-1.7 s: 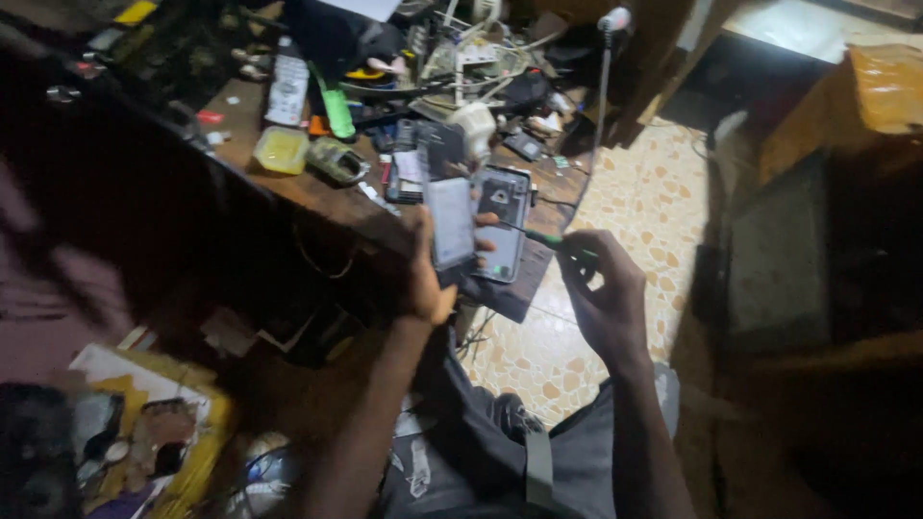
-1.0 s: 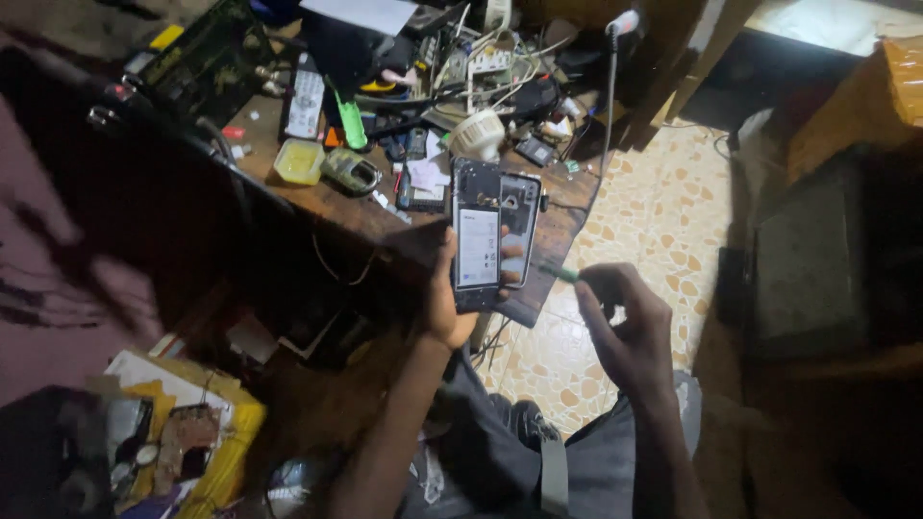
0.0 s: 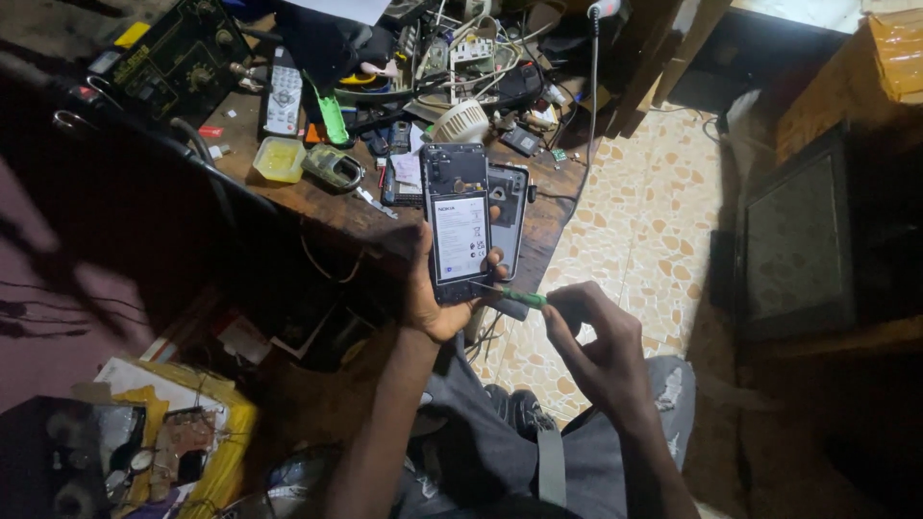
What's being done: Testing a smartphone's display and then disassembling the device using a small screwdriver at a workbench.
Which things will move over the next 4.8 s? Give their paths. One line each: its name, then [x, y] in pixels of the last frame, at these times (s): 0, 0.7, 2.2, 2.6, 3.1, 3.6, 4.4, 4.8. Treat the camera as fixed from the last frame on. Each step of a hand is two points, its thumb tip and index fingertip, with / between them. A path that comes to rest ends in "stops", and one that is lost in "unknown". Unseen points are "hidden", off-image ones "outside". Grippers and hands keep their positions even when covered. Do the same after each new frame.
opened smartphone with exposed battery: [459, 223] [457, 215] [460, 190] [458, 191] [452, 194] [442, 200] [453, 197] [455, 199]
small green screwdriver: [532, 300] [524, 285] [523, 257] [523, 255] [543, 250] [545, 275] [538, 278] [532, 282]
left hand: [424, 222]/[492, 213] [434, 221]/[479, 208] [445, 196]/[476, 219] [443, 196]/[476, 219] [438, 196]/[470, 212] [409, 202]/[478, 186] [421, 199]/[483, 185] [425, 200]/[485, 191]
right hand: [545, 312]/[545, 299] [545, 288]/[546, 295] [533, 258]/[537, 252] [530, 261]/[538, 246] [557, 259]/[563, 246] [562, 282]/[570, 271] [551, 285]/[558, 277] [543, 287]/[551, 285]

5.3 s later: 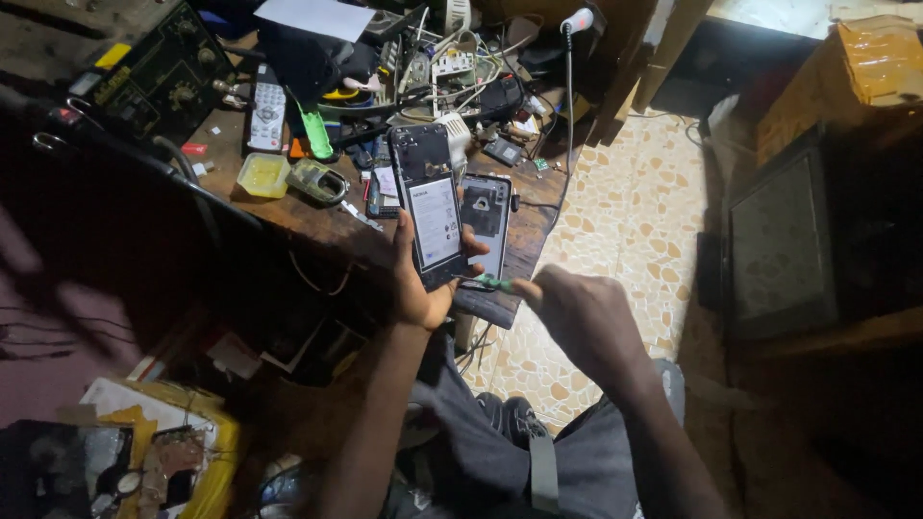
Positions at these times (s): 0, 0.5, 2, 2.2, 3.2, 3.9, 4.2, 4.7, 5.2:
opened smartphone with exposed battery: [430, 206] [427, 199] [423, 221] [439, 233] [427, 236] [435, 236] [433, 235] [431, 221] [431, 216]
small green screwdriver: [503, 284] [509, 273] [542, 238] [524, 248] [518, 291] [517, 291] [514, 293] [517, 276] [518, 273]
left hand: [396, 210]/[459, 210] [396, 200]/[455, 207] [391, 223]/[450, 213] [408, 234]/[464, 225] [395, 236]/[457, 228] [404, 238]/[463, 227] [400, 239]/[458, 225] [402, 223]/[461, 213] [401, 216]/[462, 209]
right hand: [523, 290]/[538, 302] [516, 293]/[514, 245] [555, 255]/[559, 232] [537, 263]/[534, 246] [531, 298]/[535, 294] [530, 299]/[537, 298] [521, 300]/[515, 299] [529, 286]/[522, 267] [527, 291]/[522, 270]

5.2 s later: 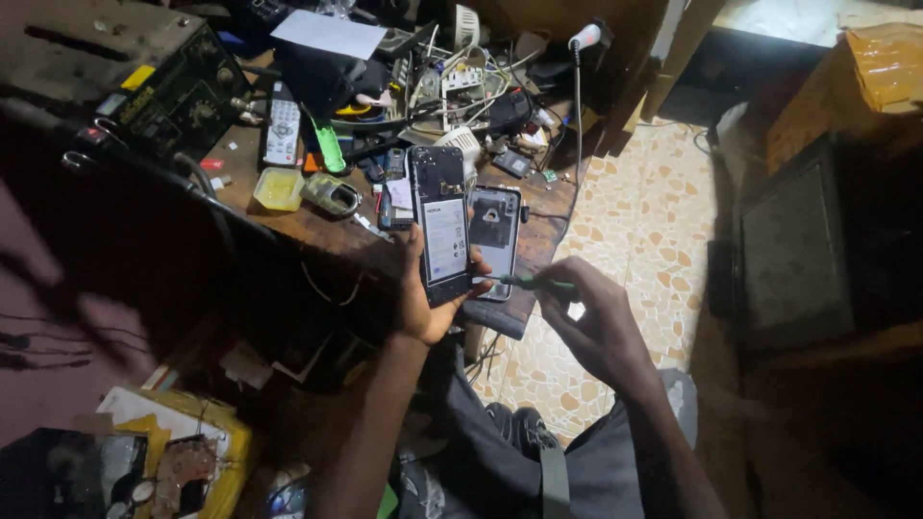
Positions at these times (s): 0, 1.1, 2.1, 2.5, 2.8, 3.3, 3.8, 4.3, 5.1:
small green screwdriver: [526, 283] [526, 291] [532, 293] [532, 287] [526, 279] [532, 280] [534, 274] [524, 272] [554, 256]
right hand: [536, 300]/[531, 280] [542, 293]/[545, 294] [548, 288]/[551, 299] [537, 300]/[545, 283] [533, 297]/[528, 283] [540, 284]/[540, 277] [533, 288]/[537, 252] [535, 284]/[529, 263] [562, 270]/[565, 251]

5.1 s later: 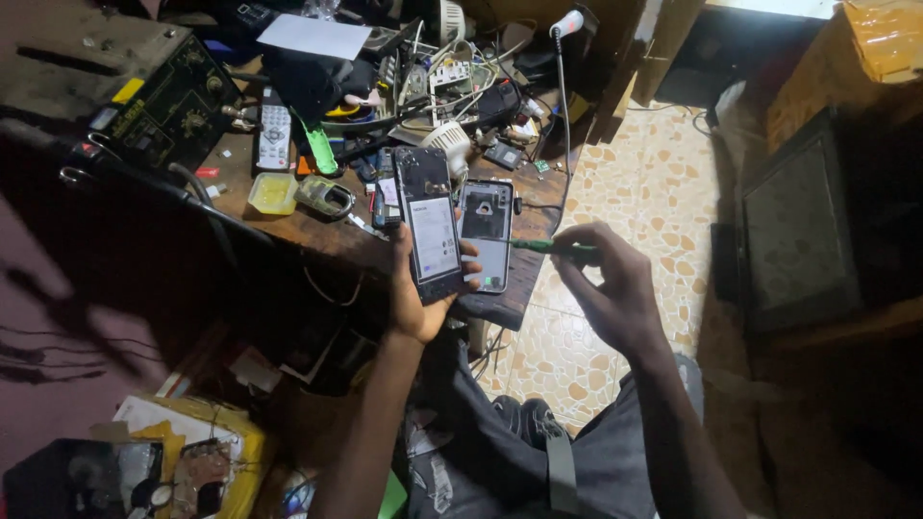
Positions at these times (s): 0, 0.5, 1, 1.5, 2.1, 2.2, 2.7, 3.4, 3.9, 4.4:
opened smartphone with exposed battery: [428, 225] [437, 248] [439, 242] [435, 240] [438, 240] [440, 241] [441, 240] [441, 235] [443, 224] [437, 215]
small green screwdriver: [545, 247] [530, 245] [541, 270] [540, 306] [537, 303] [537, 304] [538, 303] [531, 292] [539, 287] [521, 274]
left hand: [400, 228]/[459, 220] [409, 248]/[471, 245] [411, 241]/[473, 238] [404, 242]/[473, 232] [408, 243]/[477, 233] [410, 243]/[478, 234] [413, 244]/[480, 234] [414, 239]/[474, 228] [409, 227]/[479, 217] [408, 214]/[471, 207]
right hand: [553, 260]/[555, 241] [539, 258]/[538, 242] [548, 281]/[551, 269] [553, 312]/[552, 305] [549, 308]/[549, 305] [551, 309]/[551, 306] [550, 305]/[555, 311] [534, 302]/[547, 287] [543, 301]/[532, 282] [533, 293]/[537, 265]

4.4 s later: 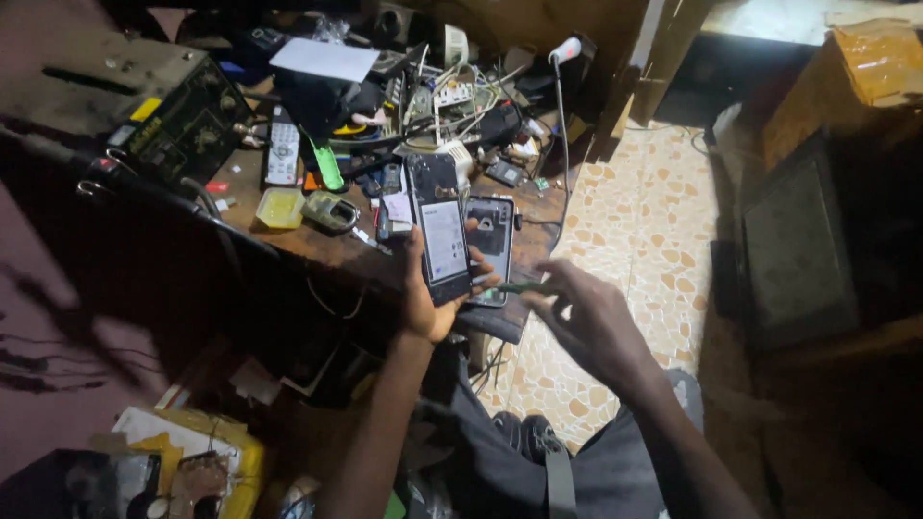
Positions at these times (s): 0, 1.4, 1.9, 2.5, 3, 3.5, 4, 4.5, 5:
opened smartphone with exposed battery: [438, 229] [434, 230] [448, 268] [444, 265] [443, 263] [447, 262] [454, 258] [453, 232] [466, 228]
small green screwdriver: [519, 287] [541, 279] [524, 278] [503, 336] [501, 338] [503, 340] [509, 333] [516, 312] [515, 306]
left hand: [411, 229]/[472, 223] [415, 234]/[462, 224] [421, 267]/[478, 261] [416, 270]/[484, 258] [414, 268]/[485, 256] [418, 270]/[482, 256] [429, 266]/[485, 255] [436, 240]/[480, 232] [446, 235]/[491, 229]
right hand: [531, 306]/[535, 279] [549, 289]/[548, 266] [533, 286]/[532, 271] [514, 341]/[516, 335] [515, 342]/[517, 339] [516, 345]/[516, 335] [513, 356]/[517, 304] [535, 327]/[520, 305] [543, 323]/[541, 301]

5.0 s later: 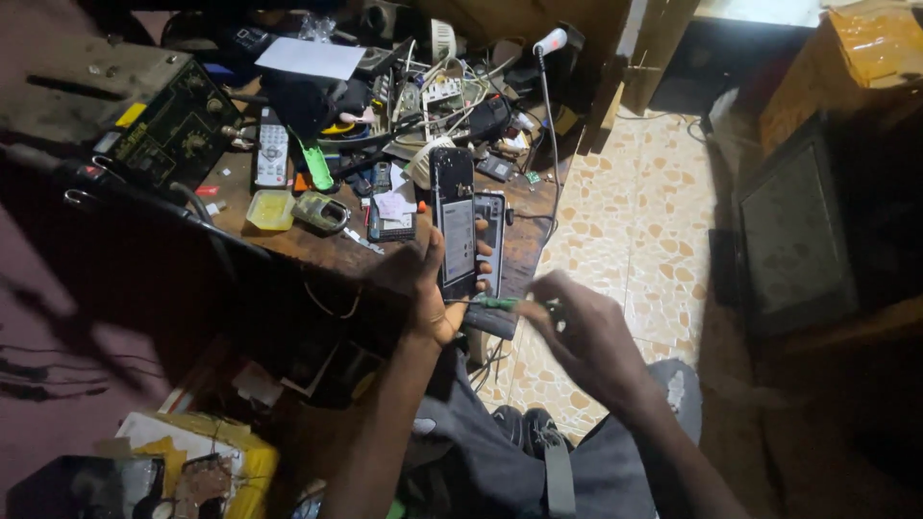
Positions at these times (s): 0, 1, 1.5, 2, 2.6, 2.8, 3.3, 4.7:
opened smartphone with exposed battery: [454, 225] [452, 225] [453, 227] [451, 226] [452, 229] [452, 229] [453, 230] [439, 268]
small green screwdriver: [503, 303] [504, 310] [502, 304] [501, 301] [502, 303] [502, 304] [503, 306] [534, 274]
left hand: [434, 233]/[481, 225] [433, 230]/[481, 227] [433, 230]/[481, 227] [430, 231]/[477, 227] [429, 234]/[479, 228] [431, 234]/[480, 230] [432, 234]/[478, 231] [410, 266]/[472, 265]
right hand: [532, 319]/[530, 297] [530, 318]/[525, 315] [524, 319]/[509, 297] [525, 313]/[511, 294] [519, 320]/[506, 294] [520, 315]/[509, 294] [518, 325]/[516, 290] [541, 287]/[538, 276]

